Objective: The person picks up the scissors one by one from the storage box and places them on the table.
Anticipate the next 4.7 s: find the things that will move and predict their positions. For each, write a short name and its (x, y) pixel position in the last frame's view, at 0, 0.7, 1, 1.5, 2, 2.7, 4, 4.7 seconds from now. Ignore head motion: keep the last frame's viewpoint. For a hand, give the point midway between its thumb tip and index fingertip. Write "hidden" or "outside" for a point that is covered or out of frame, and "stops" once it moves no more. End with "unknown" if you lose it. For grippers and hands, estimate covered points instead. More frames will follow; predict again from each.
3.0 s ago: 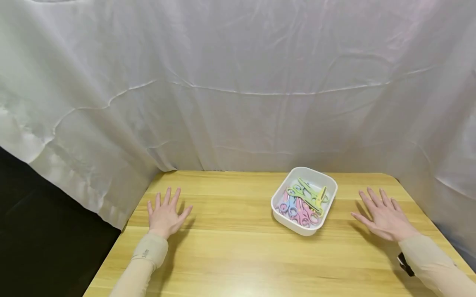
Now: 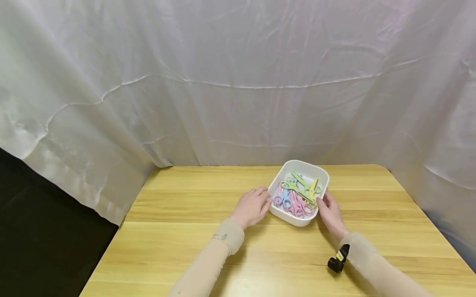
white plastic storage box: (298, 193) (287, 196) (278, 198) (267, 203) (257, 207) (244, 212) (239, 212) (239, 212)
left hand: (272, 198) (263, 203) (256, 205) (246, 204) (238, 199) (223, 191) (220, 194) (220, 195)
right hand: (321, 192) (309, 194) (301, 195) (290, 199) (281, 202) (267, 205) (261, 198) (242, 203)

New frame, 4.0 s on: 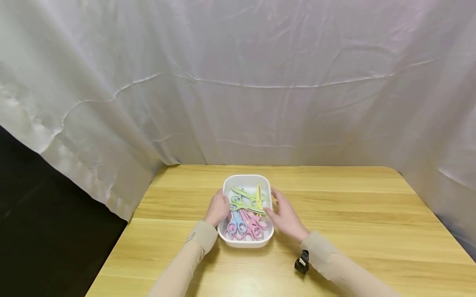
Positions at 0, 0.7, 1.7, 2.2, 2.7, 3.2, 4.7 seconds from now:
green scissors: (247, 208) (247, 208) (245, 207) (243, 207) (243, 209) (243, 208) (249, 195)
right hand: (269, 198) (249, 203) (247, 210) (248, 214) (249, 211) (249, 212) (252, 195)

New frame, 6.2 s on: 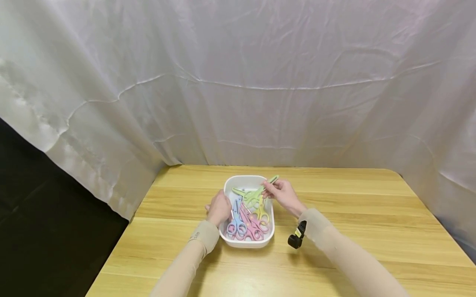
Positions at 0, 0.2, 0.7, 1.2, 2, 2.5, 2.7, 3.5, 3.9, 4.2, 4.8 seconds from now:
green scissors: (263, 190) (265, 188) (273, 187) (281, 188) (291, 195) (292, 198) (292, 199) (295, 201) (293, 201) (292, 200) (290, 200)
right hand: (264, 185) (267, 183) (278, 180) (286, 180) (294, 186) (290, 193) (291, 197) (295, 199) (294, 200) stops

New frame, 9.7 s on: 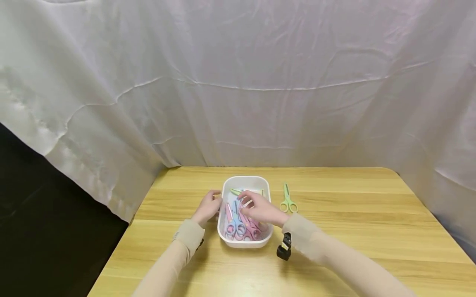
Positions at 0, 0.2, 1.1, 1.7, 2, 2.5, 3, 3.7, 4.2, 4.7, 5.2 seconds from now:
left hand: (223, 196) (224, 199) (227, 205) stops
right hand: (241, 206) (235, 210) (231, 227) (230, 233) (230, 232) (231, 230) (232, 227) (234, 227) (236, 225) (241, 222) (242, 220)

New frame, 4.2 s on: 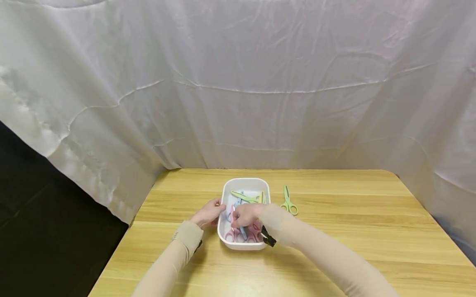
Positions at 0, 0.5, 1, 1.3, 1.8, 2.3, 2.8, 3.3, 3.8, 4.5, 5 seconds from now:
blue scissors: (241, 226) (243, 223) (242, 218) (244, 215) (247, 205) (248, 200) (258, 198) (267, 195) (278, 195) (290, 192) (299, 193)
right hand: (236, 227) (241, 224) (242, 222) (243, 218) (243, 207) (249, 197) (258, 192) (267, 191) (278, 191) (290, 189) (300, 190)

